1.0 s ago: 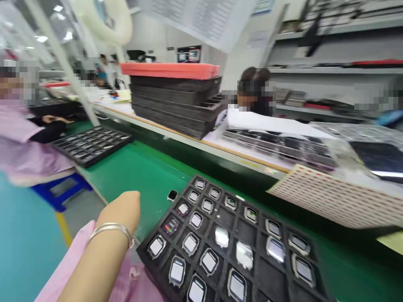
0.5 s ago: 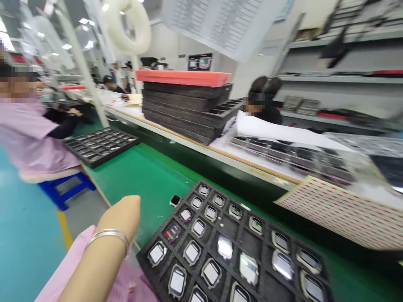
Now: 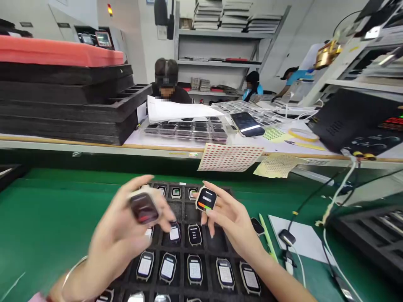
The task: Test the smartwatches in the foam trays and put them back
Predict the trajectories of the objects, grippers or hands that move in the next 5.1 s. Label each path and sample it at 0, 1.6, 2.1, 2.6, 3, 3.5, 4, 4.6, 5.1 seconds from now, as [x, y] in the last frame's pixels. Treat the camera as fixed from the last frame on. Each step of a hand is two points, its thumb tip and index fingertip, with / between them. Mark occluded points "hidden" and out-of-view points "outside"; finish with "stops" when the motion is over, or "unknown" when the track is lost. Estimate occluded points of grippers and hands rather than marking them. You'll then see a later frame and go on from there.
silver smartwatch: [144, 208] hidden hidden hidden [158, 203] [158, 202] [163, 204] [159, 205] [166, 202]
silver smartwatch: [207, 199] [189, 219] [186, 216] [193, 214] [193, 205] [189, 206] [192, 209] [190, 211] [192, 205]
right hand: [207, 208]/[205, 181] [202, 212]/[192, 195] [197, 220]/[191, 196] [202, 217]/[197, 192] [207, 210]/[202, 188] [202, 215]/[198, 190] [203, 216]/[198, 193] [202, 219]/[196, 194] [196, 215]/[192, 191]

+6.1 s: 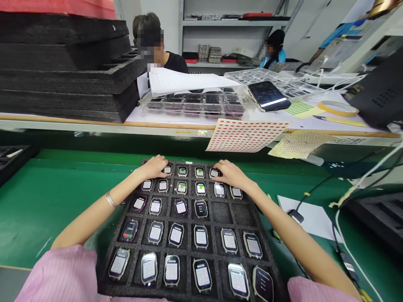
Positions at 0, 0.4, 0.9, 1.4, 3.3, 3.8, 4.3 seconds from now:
silver smartwatch: [167, 169] [180, 164] [177, 181] [174, 181] hidden hidden [139, 185]
silver smartwatch: [215, 173] [219, 171] [207, 183] [211, 188] hidden hidden [217, 182]
left hand: [166, 175]/[167, 169] [179, 174]/[181, 159] [176, 196]/[182, 173] [184, 181]/[189, 173] unknown
right hand: [213, 177]/[213, 171] [214, 182]/[212, 159] [208, 188]/[202, 169] [215, 181]/[207, 175] unknown

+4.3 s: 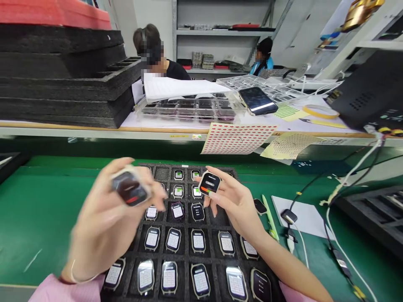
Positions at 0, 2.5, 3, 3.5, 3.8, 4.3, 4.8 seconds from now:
silver smartwatch: [130, 188] [138, 184] [168, 186] [170, 186] [171, 189] [170, 185] [168, 176]
silver smartwatch: [210, 184] [205, 191] [207, 190] [205, 191] [208, 194] [202, 195] [208, 173]
left hand: [137, 191]/[139, 161] [158, 190]/[150, 158] [174, 186]/[178, 165] [183, 197]/[178, 163] [182, 196]/[181, 168] [181, 196]/[179, 164] [177, 185]/[170, 159]
right hand: [210, 192]/[209, 167] [208, 192]/[201, 174] [209, 191]/[202, 173] [204, 198]/[200, 174] [210, 189]/[202, 179] [201, 203]/[197, 178] [207, 180]/[205, 165]

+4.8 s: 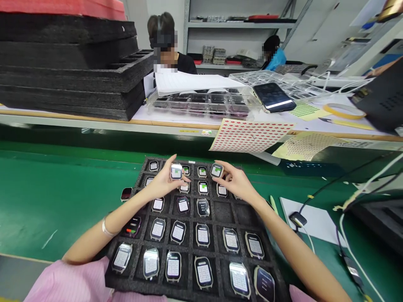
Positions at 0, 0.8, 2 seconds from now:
silver smartwatch: hidden [166, 183] [185, 180]
silver smartwatch: [222, 190] [222, 189] [218, 179]
left hand: [185, 180]/[179, 154] [163, 187]/[166, 181] [189, 193]/[194, 166]
right hand: [215, 177]/[213, 162] [224, 195]/[223, 187] [217, 178]/[212, 168]

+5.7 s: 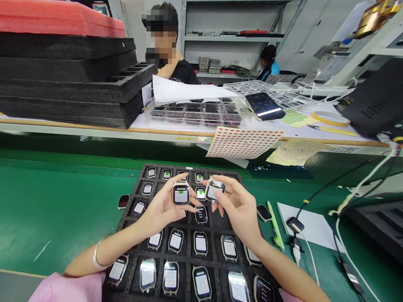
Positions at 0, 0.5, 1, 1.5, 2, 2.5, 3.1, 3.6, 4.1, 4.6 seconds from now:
silver smartwatch: [181, 194] [179, 192] [178, 192] [176, 191] [177, 189] [169, 188] [164, 190] stops
silver smartwatch: [215, 190] [213, 192] [214, 195] [209, 191] [208, 191] [217, 196] [219, 197] [219, 197] [219, 197] hidden
silver smartwatch: [151, 173] [151, 173] [151, 173] [151, 173] [151, 173] [151, 173] [151, 173] [151, 172] [151, 171] [167, 164]
silver smartwatch: [230, 179] [230, 179] [230, 179] [230, 179] [230, 179] [230, 179] [229, 180] [228, 179] [215, 181] hidden
left hand: [190, 207]/[190, 173] [185, 197]/[187, 172] [190, 201]/[187, 171] [187, 198]/[186, 172] [189, 201]/[181, 169] [172, 196]/[175, 184] [166, 196]/[167, 187] [158, 183]/[161, 177] [152, 176]/[151, 173] [171, 173]/[165, 158]
right hand: [214, 188]/[212, 178] [213, 199]/[210, 176] [217, 190]/[209, 180] [209, 200]/[206, 176] [207, 201]/[204, 177] [219, 201]/[214, 186] [231, 184]/[227, 177] [228, 183]/[227, 175] [218, 189]/[216, 169] [210, 201]/[211, 175]

